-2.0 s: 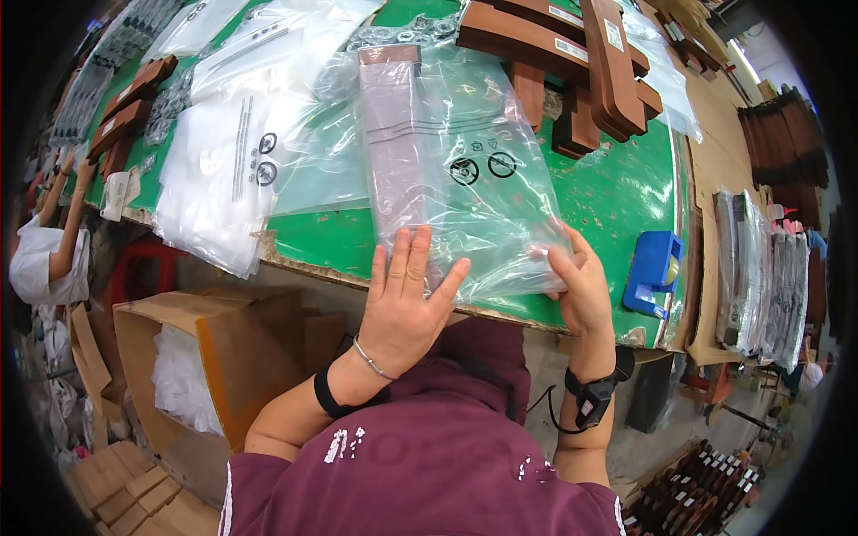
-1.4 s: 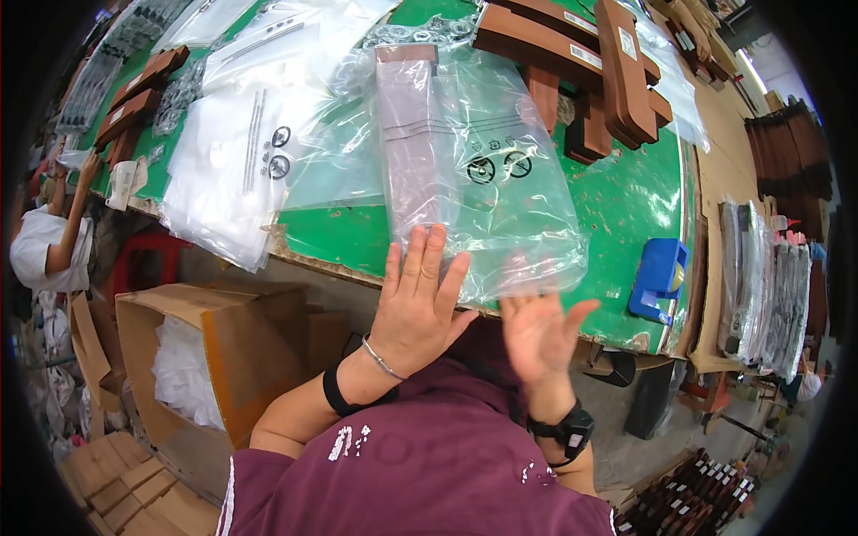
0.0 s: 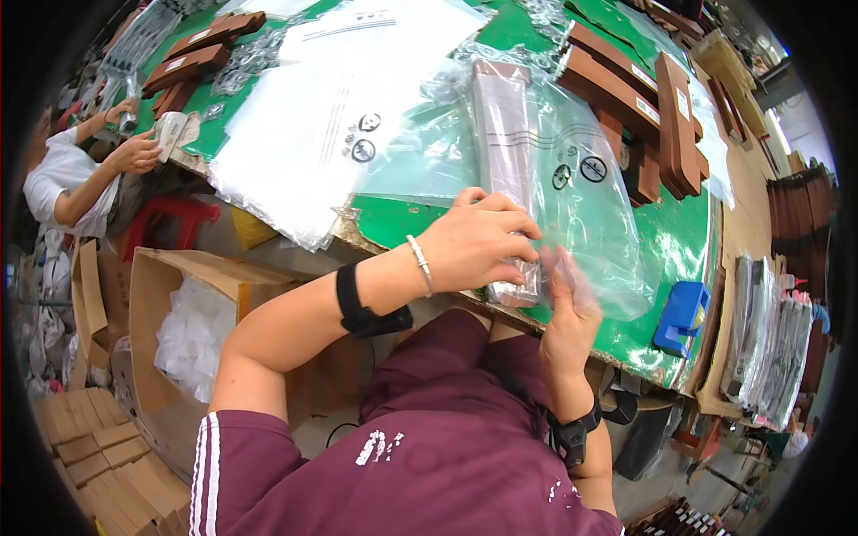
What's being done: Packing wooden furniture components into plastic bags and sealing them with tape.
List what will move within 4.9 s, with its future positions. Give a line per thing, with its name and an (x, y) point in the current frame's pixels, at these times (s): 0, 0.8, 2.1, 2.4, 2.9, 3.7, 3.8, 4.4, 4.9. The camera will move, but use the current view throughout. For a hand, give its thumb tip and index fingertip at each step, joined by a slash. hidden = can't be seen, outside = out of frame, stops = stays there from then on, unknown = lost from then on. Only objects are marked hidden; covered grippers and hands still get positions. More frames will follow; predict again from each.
brown wooden parts in a clear plastic bag: (516, 167) (520, 162) (501, 215) (508, 214) (507, 211) (508, 212) (505, 212) (492, 222) (530, 184)
left hand: (511, 279)/(529, 256) (526, 256)/(541, 202) (521, 132)/(493, 115) (512, 123)/(498, 118) (467, 87)/(480, 91) (430, 130)/(456, 94) (427, 131)/(461, 95) (444, 101)/(450, 116) outside/(418, 22)
right hand: (558, 271)/(555, 248) (539, 277)/(539, 248) (531, 351)/(522, 341) (533, 352)/(521, 339) (554, 339)/(548, 325) (562, 332)/(579, 311) (561, 332)/(578, 311) (569, 342)/(565, 334) (596, 342)/(590, 335)

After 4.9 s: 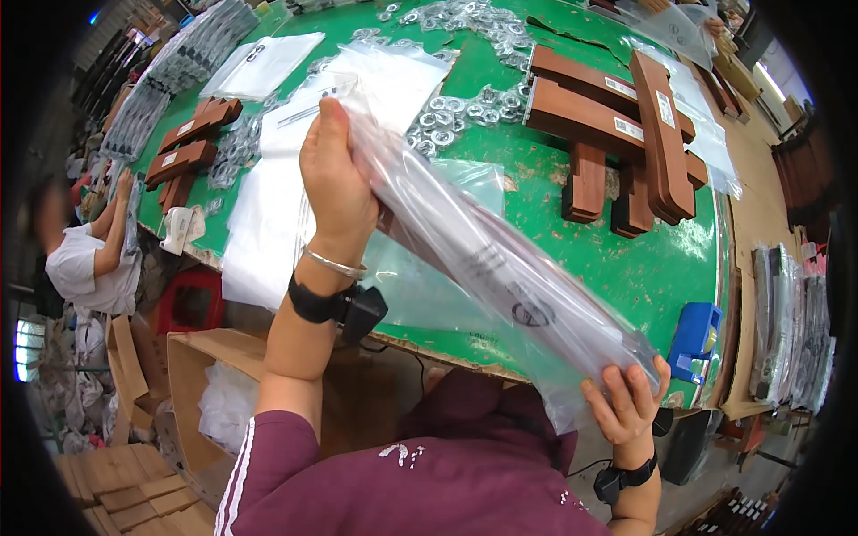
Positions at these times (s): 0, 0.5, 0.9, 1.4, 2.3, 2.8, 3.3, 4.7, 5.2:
brown wooden parts in a clear plastic bag: (493, 268) (496, 274) (497, 274) (501, 271) (509, 280) (510, 278) (515, 270) (515, 258) (512, 254)
left hand: (317, 101)/(357, 118) (418, 161)/(433, 167) (439, 192)/(440, 186) (419, 186)/(421, 186) (406, 284)/(395, 234) (414, 214)/(411, 205) (432, 235)/(403, 196) (402, 242)/(412, 213) (413, 257)/(394, 200)
right hand: (594, 390)/(586, 385) (582, 361)/(582, 356) (580, 362)/(579, 356) (583, 355)/(586, 348) (630, 288)/(618, 279) (631, 280)/(622, 271) (636, 270)/(630, 258) (633, 256)/(628, 245) (630, 250)/(625, 235)

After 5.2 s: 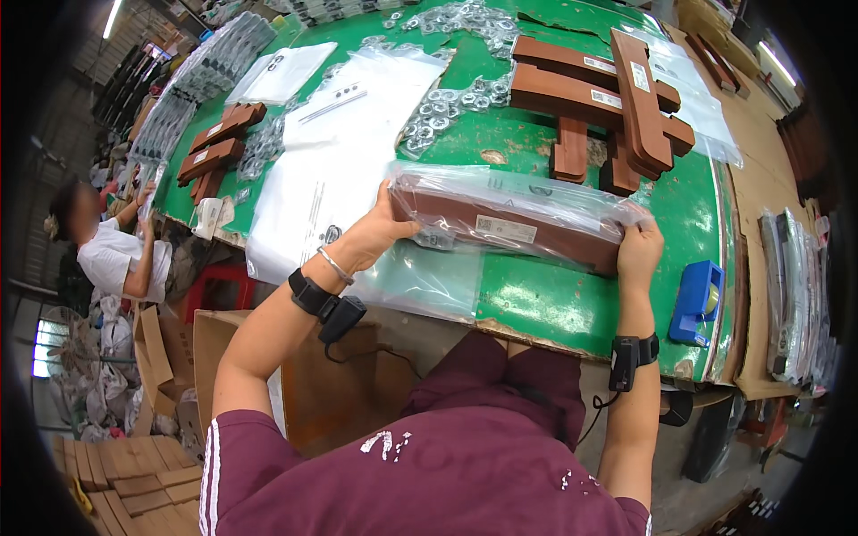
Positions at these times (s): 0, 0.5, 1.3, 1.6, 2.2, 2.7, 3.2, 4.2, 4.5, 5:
brown wooden parts in a clear plastic bag: (509, 222) (511, 214) (508, 216) (503, 222) (503, 214) (504, 198) (499, 199) (484, 201) (486, 195) (486, 191)
left hand: (418, 226)/(402, 180) (419, 218)/(420, 185) (411, 195)/(413, 181) (407, 183)/(410, 178) (391, 161)/(393, 163) (425, 166)/(429, 139) (533, 188)/(526, 187) (571, 239)/(597, 201) (572, 231)/(596, 210) (571, 227)/(602, 217)
right hand: (628, 217)/(622, 204) (625, 214)/(618, 202) (623, 220)/(618, 210) (625, 234)/(619, 223) (622, 225)/(615, 211) (616, 214)/(607, 195) (616, 211)/(606, 194) (610, 225)/(601, 225) (606, 241)/(595, 236) (590, 279)/(586, 274)

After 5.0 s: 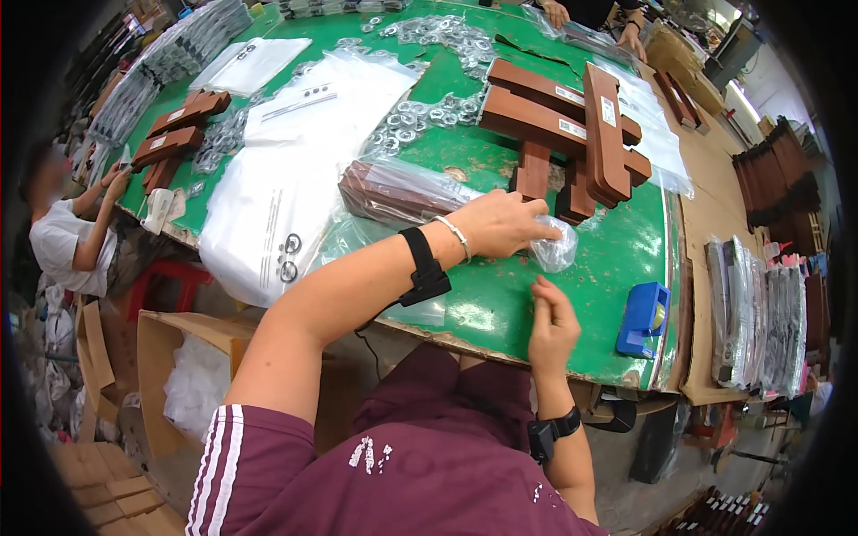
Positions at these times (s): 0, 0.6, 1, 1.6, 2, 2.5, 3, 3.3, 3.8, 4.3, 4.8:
brown wooden parts in a clear plastic bag: (446, 205) (447, 217) (443, 214) (444, 219) stops
left hand: (527, 245)/(558, 237) (528, 243)/(560, 228) (527, 240)/(552, 228) (528, 234)/(554, 221) (521, 238)/(554, 225) (525, 238)/(556, 216) (526, 244)/(554, 215) (523, 244)/(552, 212) (527, 243)/(555, 214) (521, 244)/(548, 206) (518, 241)/(543, 207)
right hand: (543, 294)/(539, 289) (580, 240)/(573, 245) (573, 251)/(563, 261) (552, 249)/(544, 251) (562, 254)/(549, 260) (563, 244)/(560, 248) (568, 240)/(568, 238) (572, 235)/(564, 234) (569, 250)/(582, 256) (554, 232)/(551, 240) (558, 255)/(558, 250)

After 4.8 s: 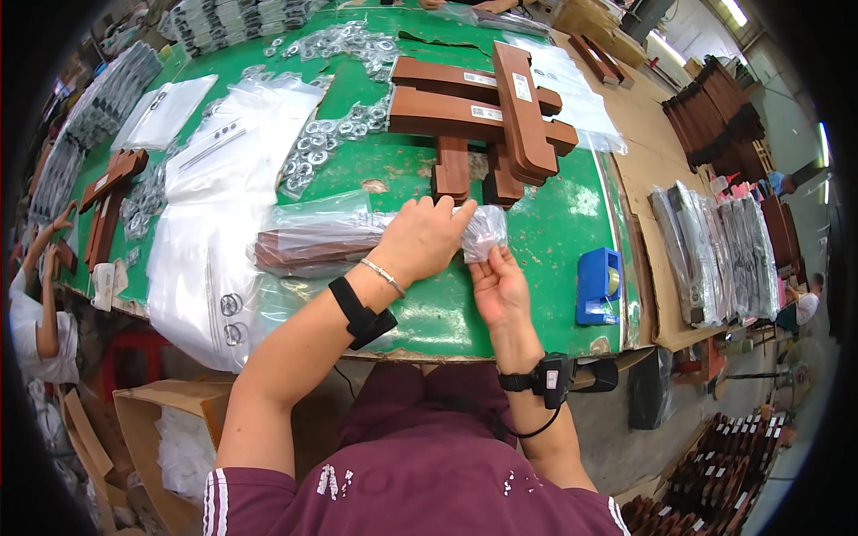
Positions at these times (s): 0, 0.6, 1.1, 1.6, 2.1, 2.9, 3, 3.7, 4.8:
brown wooden parts in a clear plastic bag: (371, 239) (370, 230) (365, 224) (415, 232) (420, 252) (394, 261) stops
left hand: (450, 241)/(468, 202) (452, 225)/(477, 198) (464, 232)/(472, 196) (449, 209)/(465, 189) (469, 248)/(477, 225) (474, 292)/(474, 237) (474, 292)/(475, 238) (464, 280)/(478, 240) (466, 278)/(477, 228)
right hand: (494, 245)/(494, 239) (480, 222)/(486, 225) (472, 224)/(479, 229) (569, 221)/(534, 210) (506, 242)/(496, 219) (496, 247)/(507, 237) (498, 247)/(509, 237) (507, 269)/(508, 256) (493, 268)/(500, 270)

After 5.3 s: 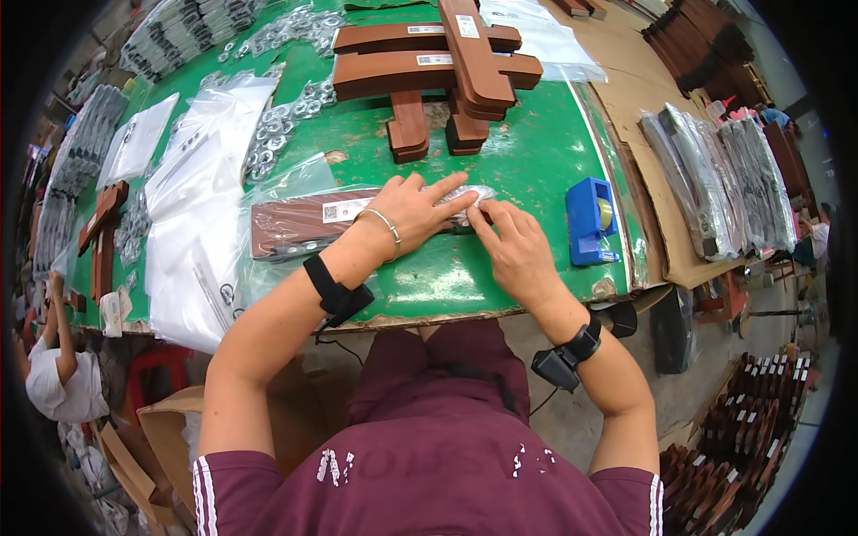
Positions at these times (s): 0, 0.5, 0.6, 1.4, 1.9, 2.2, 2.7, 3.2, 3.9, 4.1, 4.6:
strip of clear tape: hidden (603, 240) (600, 237) (634, 265) (596, 264) (601, 262) (540, 216) (463, 167) (467, 177) (473, 185) (456, 179)
left hand: (446, 226)/(471, 195) (428, 206)/(459, 176) (424, 204)/(454, 174) (425, 201)/(454, 167) (424, 199)/(452, 164) (429, 199)/(455, 163) (432, 198)/(452, 162) (438, 202)/(448, 166) (442, 202)/(441, 175) (445, 201)/(443, 173) (440, 193)/(432, 166)
right hand: (490, 240)/(476, 214) (618, 239)/(618, 233) (611, 233)/(612, 229) (645, 242)/(644, 244) (598, 265)/(594, 271) (598, 268)/(597, 280) (559, 248)/(558, 260) (463, 166)/(473, 186) (470, 180)/(486, 187) (475, 193)/(490, 199) (463, 180)/(480, 188)

